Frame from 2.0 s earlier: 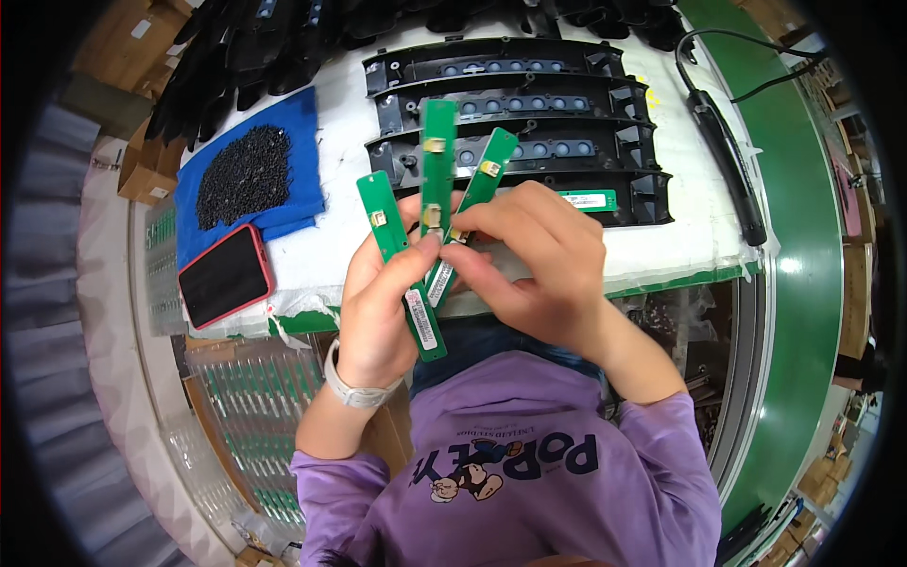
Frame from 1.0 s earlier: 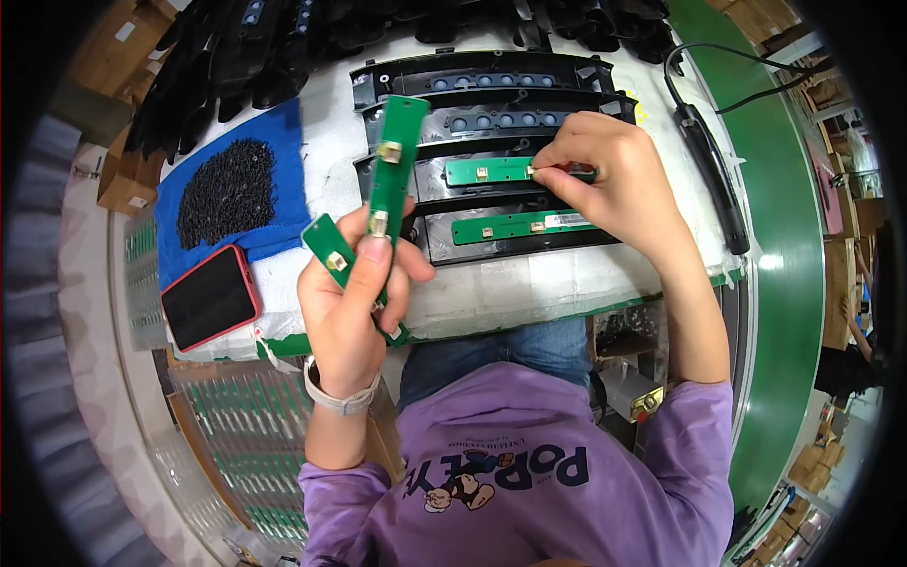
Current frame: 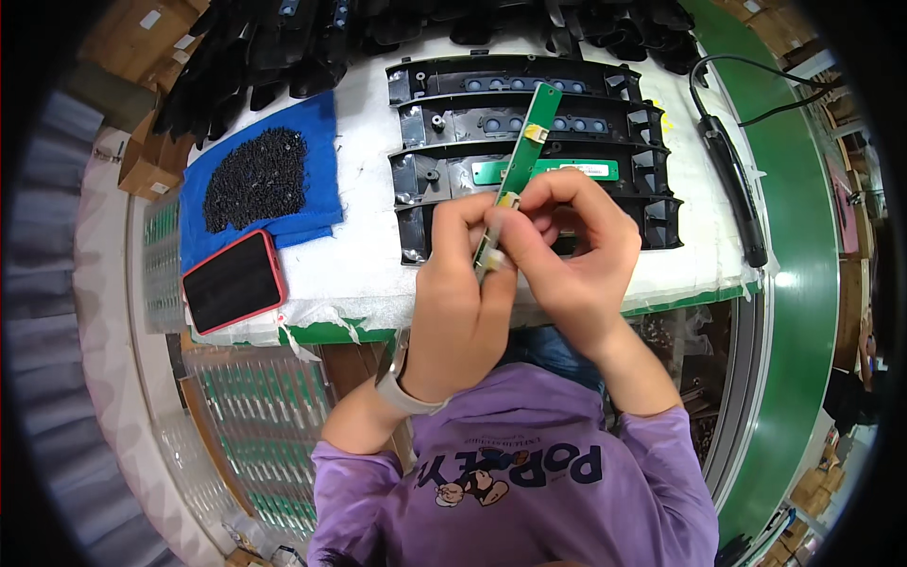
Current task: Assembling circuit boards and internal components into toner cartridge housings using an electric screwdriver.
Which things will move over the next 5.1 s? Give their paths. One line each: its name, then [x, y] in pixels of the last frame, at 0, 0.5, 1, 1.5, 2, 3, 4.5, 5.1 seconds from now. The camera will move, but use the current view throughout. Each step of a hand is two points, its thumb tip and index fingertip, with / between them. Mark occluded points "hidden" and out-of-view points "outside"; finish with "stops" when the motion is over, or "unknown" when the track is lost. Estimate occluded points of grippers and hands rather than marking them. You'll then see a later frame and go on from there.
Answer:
green circuit board: [516, 176] [616, 72] [538, 125] [535, 123] [547, 123] stops
green circuit board: [486, 259] [405, 239] [391, 243] [374, 232] [412, 217] [513, 83] [535, 83] [535, 83]
left hand: [505, 250]/[497, 202] [435, 207]/[456, 186] [440, 226]/[444, 206] [311, 193]/[421, 191] [332, 180]/[426, 161] [402, 159]/[396, 140] [218, 124]/[236, 118] [437, 80]/[462, 97]
right hand: [497, 219]/[522, 204] [619, 104]/[617, 96] [564, 125]/[565, 117] [563, 123]/[581, 113] [448, 249]/[464, 237] [539, 86]/[544, 83] [602, 74]/[609, 74] [713, 174]/[734, 165]

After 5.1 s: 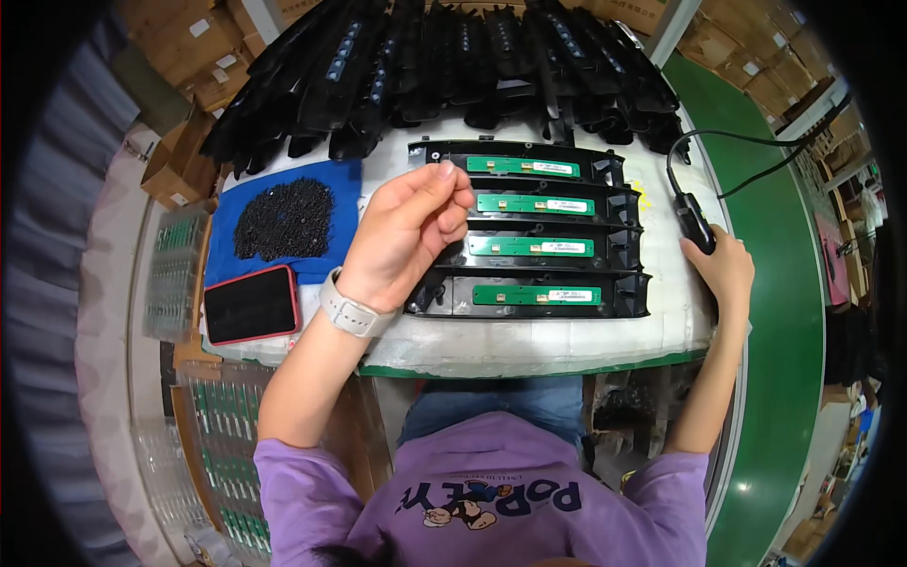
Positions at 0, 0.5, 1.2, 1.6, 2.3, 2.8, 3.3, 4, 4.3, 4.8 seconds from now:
black electric screwdriver: [704, 244] [745, 118] [658, 84] [654, 89] [623, 70] [619, 58] [591, 60] [670, 77] [664, 85] [671, 87]
left hand: [447, 169]/[466, 184] [509, 129]/[521, 143] [509, 152]/[521, 162] [510, 160]/[522, 162] [482, 168]/[510, 153] [472, 171]/[498, 170] [481, 171]/[501, 172] [510, 142]/[526, 138] [516, 152]/[529, 150] [470, 118]/[491, 124]
right hand: [689, 246]/[710, 237] [802, 99]/[755, 44] [764, 79]/[692, 20] [749, 52]/[686, 14] [581, 32]/[576, 42] [568, 49]/[570, 40] [556, 35]/[560, 58] [761, 63]/[703, 21] [749, 45]/[688, 12] [689, 41]/[662, 36]

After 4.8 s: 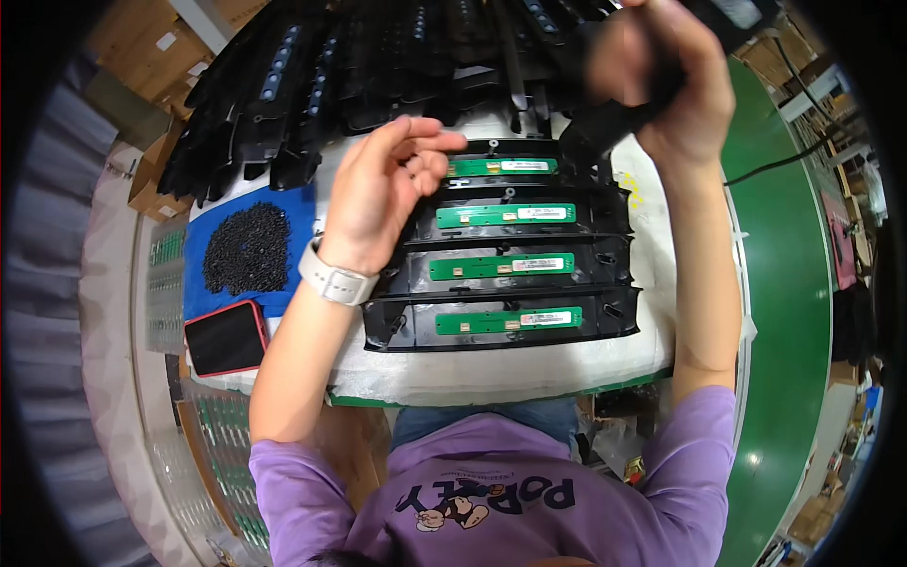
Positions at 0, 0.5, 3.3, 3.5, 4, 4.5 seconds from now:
black electric screwdriver: [659, 71] [618, 72] [482, 47] [472, 47] [573, 53] [600, 94]
left hand: [413, 123]/[442, 125] [426, 139]/[447, 141] [374, 160]/[399, 169] [399, 176]/[415, 184] [411, 170]/[432, 189] [419, 181]/[429, 193]
right hand: [682, 3]/outside [592, 21]/[593, 35] [437, 10]/[455, 33] [418, 21]/[441, 40] outside [755, 76]/outside

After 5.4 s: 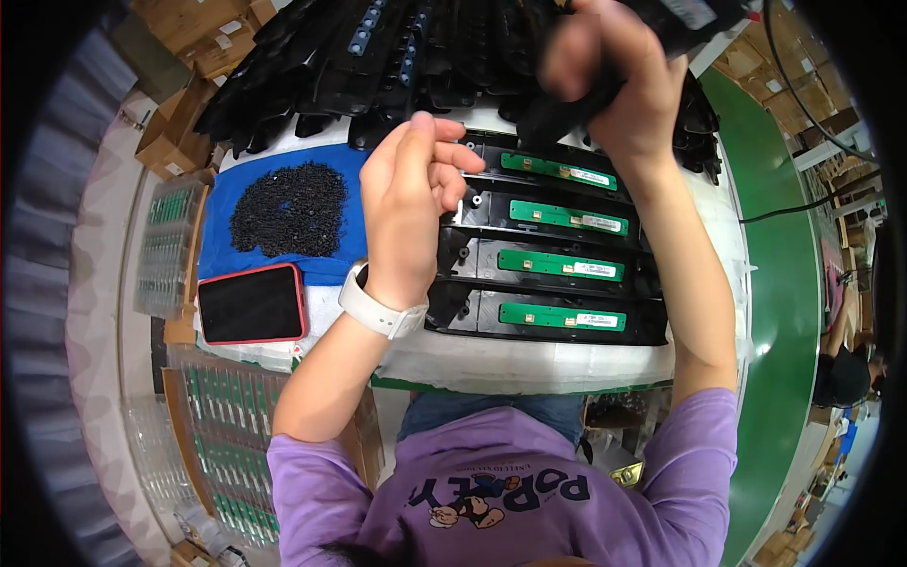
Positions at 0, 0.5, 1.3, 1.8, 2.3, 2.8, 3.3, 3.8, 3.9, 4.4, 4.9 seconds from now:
black electric screwdriver: [624, 60] [571, 48] [681, 100] [719, 180] [716, 185] [729, 153] [710, 144] [684, 134] [708, 145] [693, 187] [737, 184]
left hand: [426, 113]/[464, 132] [425, 123]/[450, 105] [500, 151]/[499, 165] [550, 202]/[533, 208] [548, 198]/[535, 218] [570, 232]/[547, 206] [569, 261]/[539, 241] [574, 240]/[541, 238] [553, 186]/[546, 214] [507, 157]/[544, 178] [556, 206]/[570, 220]
right hand: [628, 3]/[604, 13] [514, 22]/[521, 34] [768, 83]/[711, 45] [839, 199]/[791, 123] [828, 185]/[781, 111] [753, 123]/[723, 104] [705, 169]/[683, 140] [644, 123]/[648, 124] [695, 127]/[670, 107] [791, 211]/[729, 122] [840, 212]/[796, 135]

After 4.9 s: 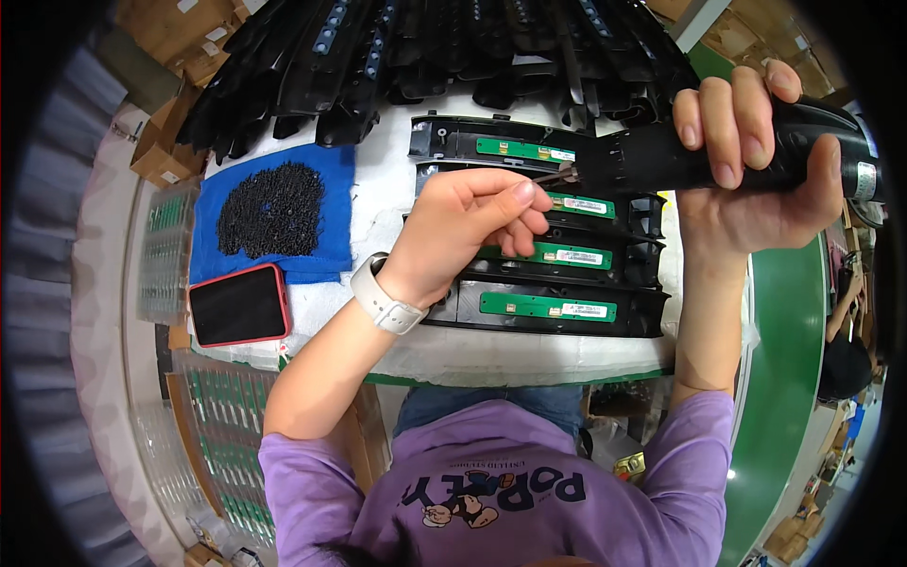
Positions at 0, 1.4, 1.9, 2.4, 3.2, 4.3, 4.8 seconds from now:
black electric screwdriver: [720, 149] [692, 152] [647, 107] [624, 92] [693, 132] [574, 80] [533, 84]
left hand: [529, 188]/[547, 202] [526, 184]/[532, 218] [502, 178]/[508, 169] [489, 160]/[499, 158] [521, 202]/[529, 185] [276, 191]/[268, 187] [360, 173]/[383, 171]
right hand: [840, 175]/[781, 89] [789, 111]/[719, 60] [627, 57]/[610, 46] [562, 65]/[576, 89] [786, 89]/[721, 48] [509, 52]/[513, 54] [454, 82]/[486, 94]

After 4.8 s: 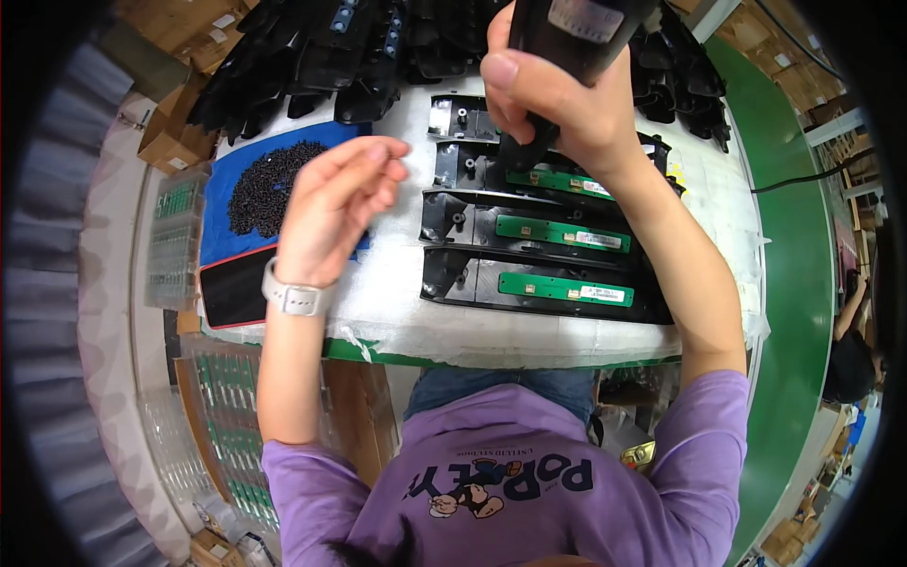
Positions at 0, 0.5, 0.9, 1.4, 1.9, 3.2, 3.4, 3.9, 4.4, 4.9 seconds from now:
black electric screwdriver: [564, 60] [765, 151] [754, 153] [726, 145] [759, 154] [757, 204] [752, 212] [744, 213] [747, 207] [712, 169]
left hand: [379, 149]/[402, 147] [539, 155]/[550, 167] [552, 184]/[557, 177] [541, 182]/[553, 191] [476, 137]/[498, 138] [564, 207]/[562, 215] [568, 219]/[563, 218] [570, 247]/[564, 243] [548, 283]/[548, 236] [552, 275]/[535, 246]

